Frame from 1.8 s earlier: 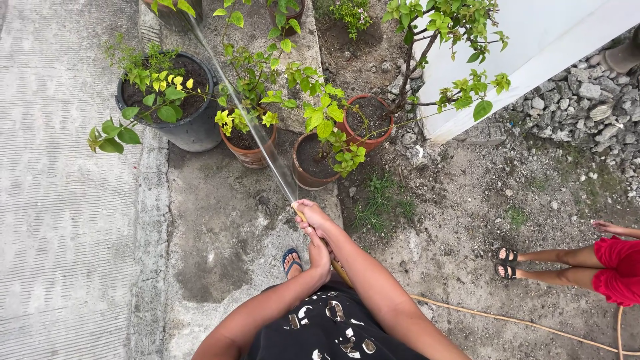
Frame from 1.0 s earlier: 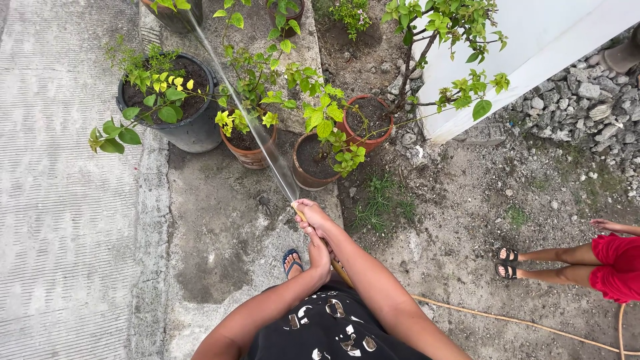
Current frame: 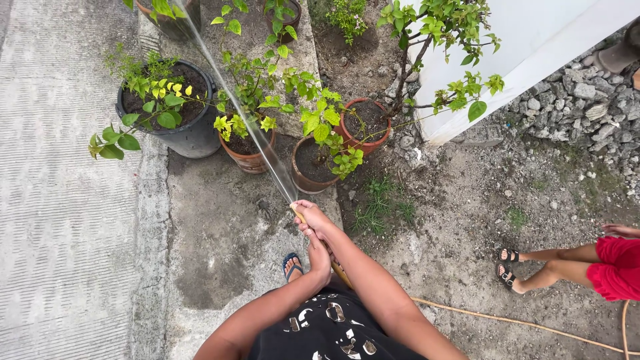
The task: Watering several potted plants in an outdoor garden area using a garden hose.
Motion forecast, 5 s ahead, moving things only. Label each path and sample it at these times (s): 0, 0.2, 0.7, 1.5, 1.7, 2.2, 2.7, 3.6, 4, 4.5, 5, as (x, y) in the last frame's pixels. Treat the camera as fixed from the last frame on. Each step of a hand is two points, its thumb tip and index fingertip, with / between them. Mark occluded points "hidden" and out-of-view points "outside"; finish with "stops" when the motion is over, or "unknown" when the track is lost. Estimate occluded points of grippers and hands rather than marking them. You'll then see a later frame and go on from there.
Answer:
yellow garden hose: (300, 217) (300, 216) (300, 215) (303, 215) (304, 215) (307, 213) (309, 211) (310, 208) (311, 207) stops
right hand: (293, 205)/(290, 203) (294, 205)/(290, 202) (293, 205)/(290, 202) (296, 203)/(293, 200) (297, 202)/(294, 200) (301, 200)/(298, 198) (304, 197)/(300, 195) (306, 194)/(302, 191) (308, 193)/(304, 191) (311, 190)/(308, 187) (312, 189)/(308, 186)

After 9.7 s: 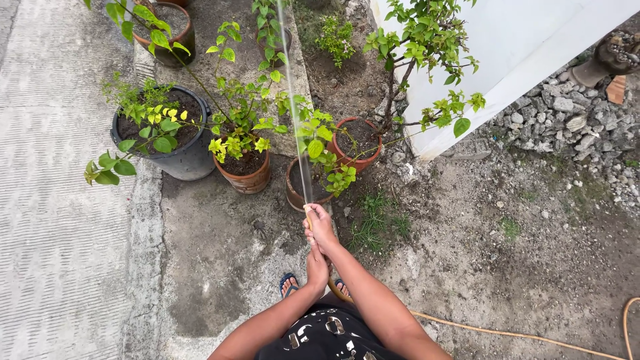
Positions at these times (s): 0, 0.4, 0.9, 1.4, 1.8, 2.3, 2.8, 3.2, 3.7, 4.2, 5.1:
yellow garden hose: (309, 221) (309, 221) (310, 221) (309, 223) (310, 223) (310, 222) (310, 221) (310, 221) (307, 221) (306, 220) (314, 173)
left hand: (313, 242)/(327, 252) (311, 239)/(323, 257) (313, 236)/(326, 256) (311, 238)/(325, 256) (311, 242)/(326, 262) (311, 238)/(324, 258) (312, 239)/(325, 258) (311, 239)/(325, 256) (309, 238)/(323, 256) (307, 239)/(321, 256) (311, 194)/(324, 205)
right hand: (307, 209)/(304, 208) (307, 208)/(303, 205) (309, 207)/(307, 204) (307, 207)/(304, 206) (308, 210)/(305, 207) (308, 209)/(304, 206) (308, 208)/(304, 205) (308, 207)/(304, 204) (305, 207)/(301, 204) (303, 207)/(299, 204) (311, 154)/(307, 151)

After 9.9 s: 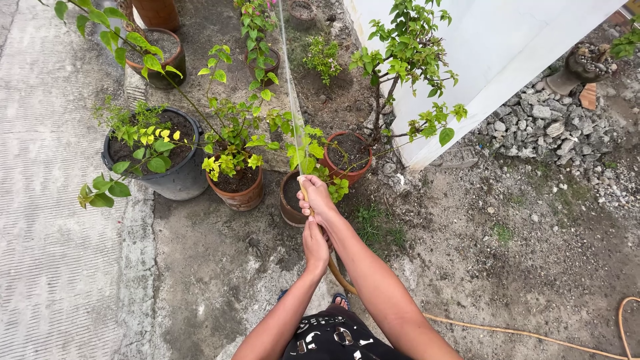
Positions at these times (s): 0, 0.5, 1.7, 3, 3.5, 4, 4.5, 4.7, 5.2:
yellow garden hose: (305, 193) (305, 194) (305, 194) (306, 196) (304, 197) (312, 209) (318, 208) stops
left hand: (304, 214)/(318, 222) (308, 215)/(322, 223) (307, 215)/(321, 224) (308, 215)/(322, 224) (306, 215)/(319, 224) (311, 226)/(325, 235) (316, 226)/(327, 235) (313, 228)/(325, 238) (315, 231)/(327, 242)
right hand: (301, 179)/(298, 178) (302, 180)/(298, 178) (302, 180)/(298, 178) (302, 181)/(299, 179) (300, 182)/(296, 179) (306, 190)/(303, 185) (316, 189)/(313, 187) (313, 191)/(310, 188) (314, 196)/(313, 195)

